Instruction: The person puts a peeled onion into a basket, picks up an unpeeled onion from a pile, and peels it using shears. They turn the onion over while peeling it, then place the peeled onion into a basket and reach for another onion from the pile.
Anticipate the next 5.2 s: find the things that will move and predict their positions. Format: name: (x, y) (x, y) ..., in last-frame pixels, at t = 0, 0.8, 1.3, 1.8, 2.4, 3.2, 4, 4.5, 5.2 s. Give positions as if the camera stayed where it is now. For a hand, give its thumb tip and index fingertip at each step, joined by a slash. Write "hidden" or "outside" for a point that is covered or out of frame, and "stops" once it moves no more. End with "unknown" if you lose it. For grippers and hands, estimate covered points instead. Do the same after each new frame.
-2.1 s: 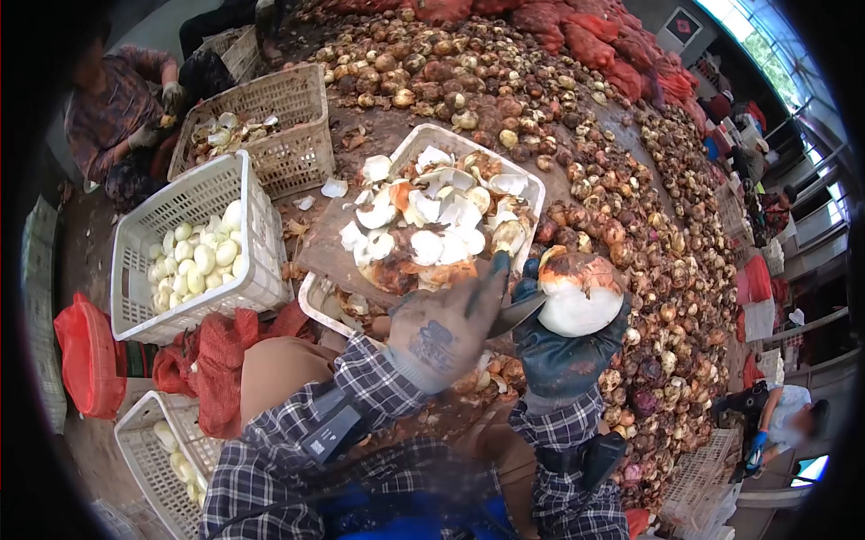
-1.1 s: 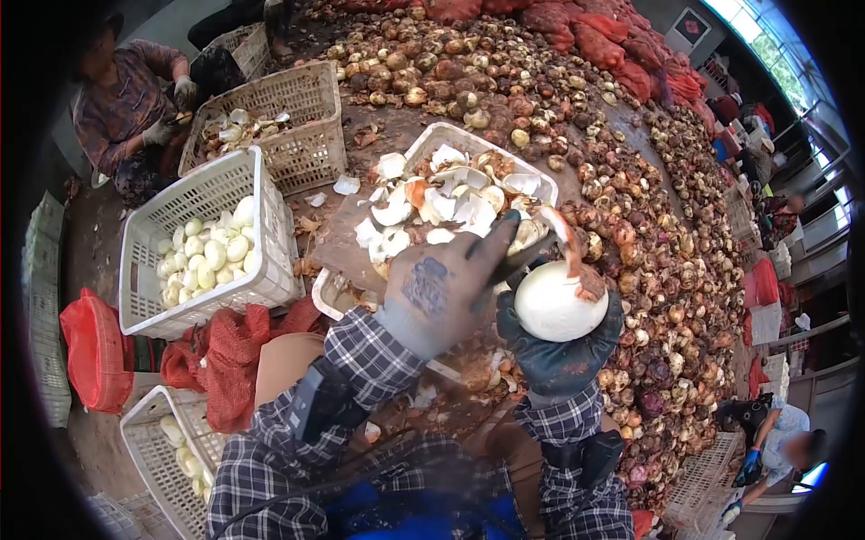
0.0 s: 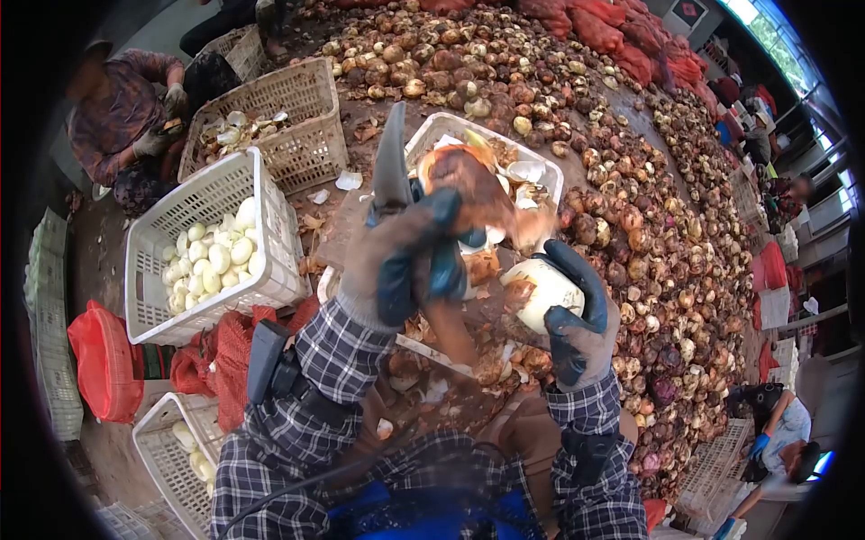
small knife: (391, 173) (511, 287) (486, 283) (487, 274) (478, 243) (466, 267) (494, 252) (504, 335) (527, 368)
white onion, mostly peeled: (542, 294) (565, 292) (573, 290) (573, 288) (554, 287) (594, 291) hidden hidden hidden
left hand: (458, 232)/(471, 201) (496, 304)/(517, 257) (482, 312)/(491, 254) (509, 292)/(506, 251) (481, 265)/(474, 241) (483, 274)/(480, 244) (506, 271)/(498, 253) (516, 333)/(523, 340) (529, 402)/(527, 406)
right hand: (553, 318)/(563, 249) (545, 331)/(581, 243) (535, 314)/(603, 248) (534, 314)/(606, 243) (586, 318)/(550, 258) (572, 324)/(607, 257) outside (625, 437)/(626, 434) (592, 436)/(596, 439)

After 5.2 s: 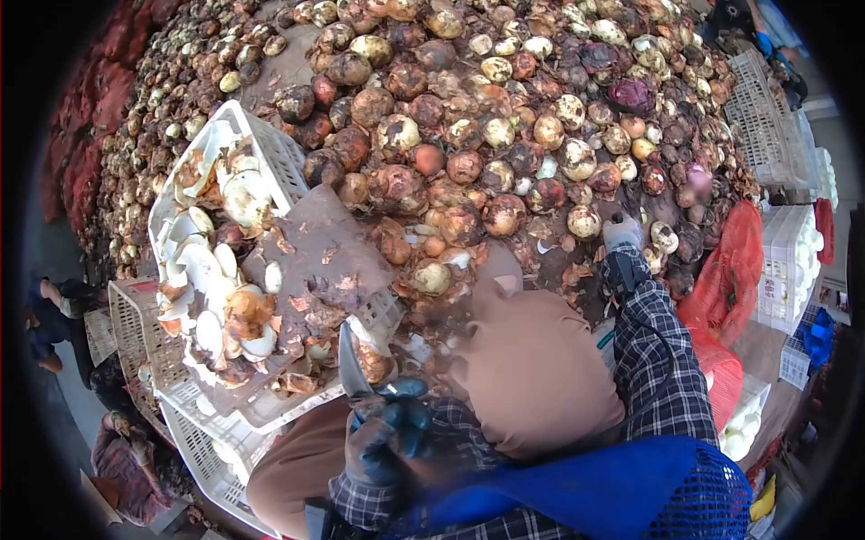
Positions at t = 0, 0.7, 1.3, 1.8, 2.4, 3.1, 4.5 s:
small knife: (354, 371) (352, 372) (282, 402) (238, 419) (194, 433) (213, 464) (267, 380)
large brown-skinned onion: hidden hidden (338, 297) (239, 367) (214, 493) (216, 450) (278, 313)
left hand: (385, 416)/(415, 388) (385, 418)/(415, 390) (329, 440)/(319, 398) (247, 401)/(204, 369) (218, 452)/(216, 436) (217, 474)/(200, 445) (282, 394)/(258, 369)
right hand: (607, 222)/(616, 217) (493, 232)/(510, 187) (398, 337)/(278, 185) (288, 393)/(223, 321) outside/(152, 403) (238, 525)/(158, 353) (277, 319)/(244, 261)

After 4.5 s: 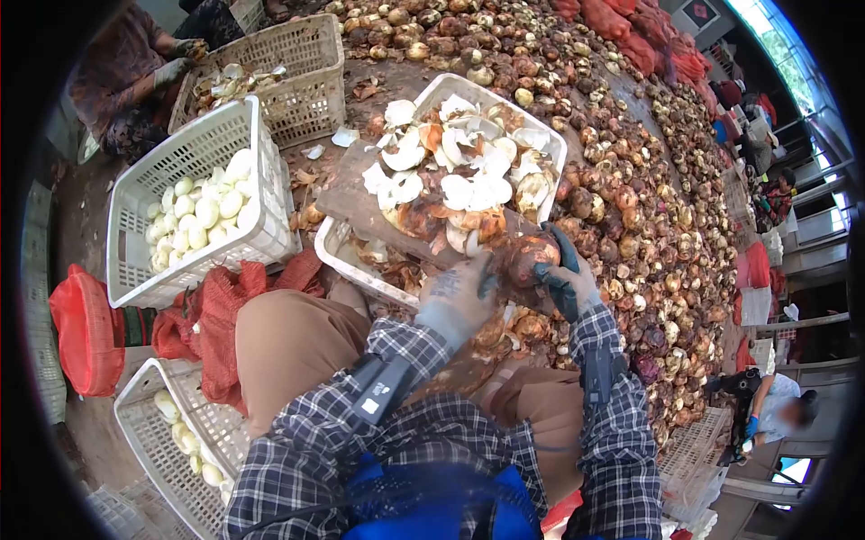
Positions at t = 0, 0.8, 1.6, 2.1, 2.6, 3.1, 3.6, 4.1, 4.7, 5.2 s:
left hand: (491, 288)/(483, 257) (503, 299)/(492, 275) (497, 292)/(486, 269) (493, 322)/(476, 302) (511, 295)/(493, 274) (504, 296)/(489, 273) (500, 295)/(488, 277) (486, 296)/(475, 290) (493, 284)/(485, 274) (500, 285)/(486, 280)
right hand: (545, 268)/(548, 226) (560, 239)/(547, 233) (558, 241)/(549, 232) (561, 235)/(549, 227) (559, 234)/(545, 229) (554, 236)/(546, 230) (552, 234)/(545, 227) (565, 242)/(549, 236) (529, 275)/(531, 244) (568, 251)/(567, 246)

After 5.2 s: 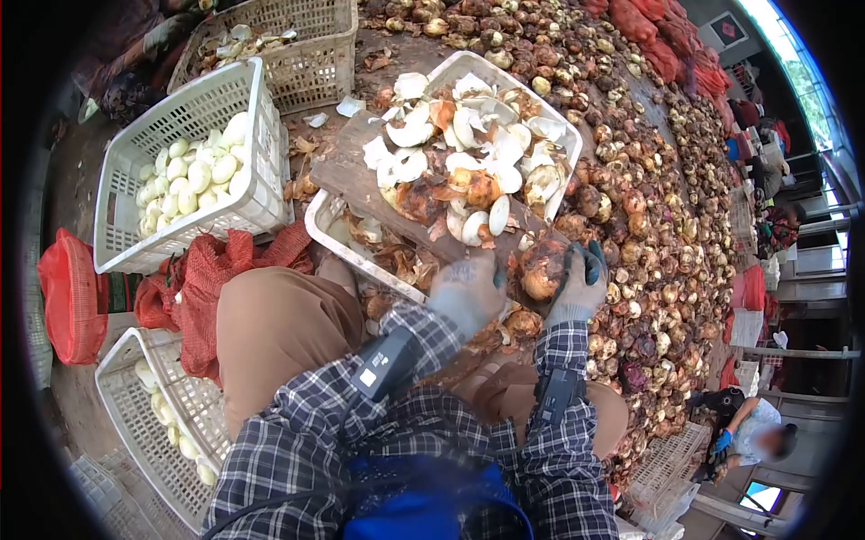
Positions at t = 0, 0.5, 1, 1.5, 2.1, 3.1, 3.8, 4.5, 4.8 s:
small knife: hidden (526, 281) (525, 278) hidden hidden (533, 247) (549, 167) (544, 219) (560, 215)
large brown-skinned onion: (543, 270) (543, 267) (543, 269) (545, 269) (550, 266) (594, 264) (591, 220) (638, 236) (622, 232)
left hand: (500, 282)/(485, 274) (512, 311)/(502, 289) (510, 310)/(502, 285) (508, 301)/(504, 275) (501, 306)/(484, 290) (513, 259)/(502, 254) (579, 248)/(552, 189) (550, 282)/(550, 242) (572, 289)/(555, 239)
right hand: (574, 252)/(573, 246) (579, 249)/(565, 236) (578, 253)/(564, 238) (576, 251)/(566, 237) (594, 241)/(572, 237) (620, 281)/(620, 249) (608, 264)/(608, 190) (668, 264)/(653, 211) (616, 270)/(655, 200)

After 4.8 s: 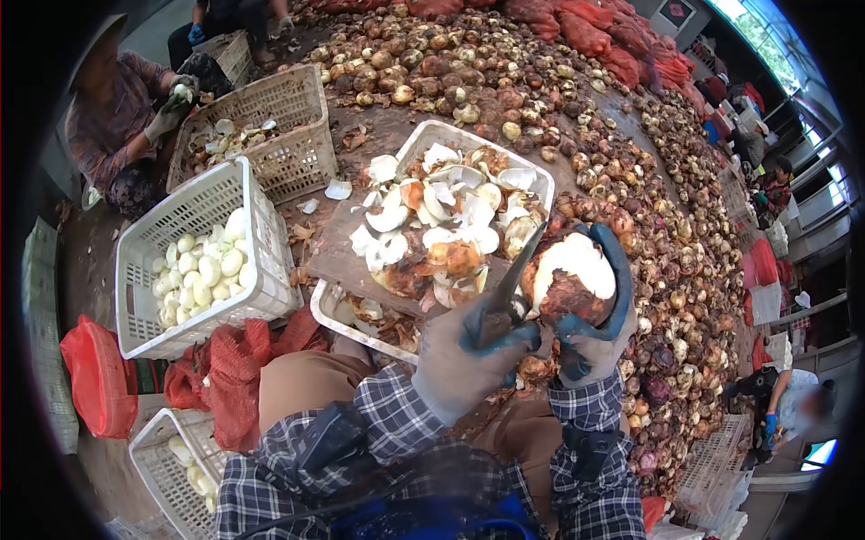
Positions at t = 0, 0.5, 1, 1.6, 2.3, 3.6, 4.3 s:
small knife: (511, 279) (524, 340) (522, 341) (519, 340) (520, 345) (522, 317) (534, 332)
large brown-skinned onion: (569, 281) (602, 293) (601, 298) (609, 290) (596, 279) (580, 283) (580, 281)
left hand: (529, 343)/(513, 299) (498, 377)/(520, 330) (501, 375)/(521, 323) (500, 381)/(512, 334) (507, 389)/(512, 340) (493, 363)/(502, 327) (520, 374)/(529, 318)
right hand: (560, 320)/(604, 237) (621, 357)/(621, 234) (596, 362)/(625, 246) (621, 337)/(635, 234) (638, 319)/(621, 267) (617, 322)/(593, 239) (639, 298)/(590, 249)

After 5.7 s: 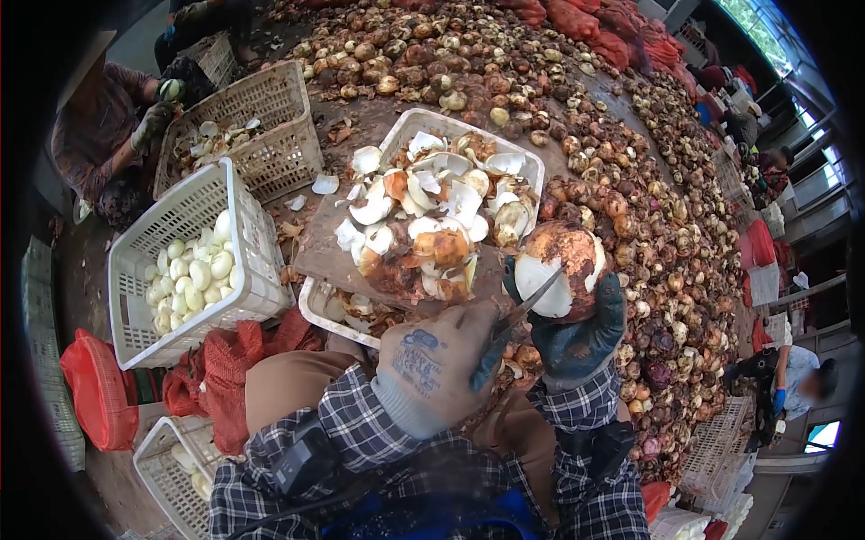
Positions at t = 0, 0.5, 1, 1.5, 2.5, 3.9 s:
small knife: (526, 305) (506, 296) (511, 297) (520, 302) (508, 319) (483, 261)
large brown-skinned onion: (560, 271) (562, 276) (570, 276) (560, 277) (552, 302) (526, 309)
left hand: (487, 356)/(492, 307) (470, 328)/(465, 271) (479, 329)/(482, 278) (475, 342)/(482, 277) (449, 337)/(466, 276) (506, 334)/(469, 256)
right hand: (616, 280)/(577, 237) (611, 282)/(575, 240) (601, 304)/(583, 245) (582, 313)/(584, 238) (571, 365)/(584, 239) (530, 367)/(560, 246)

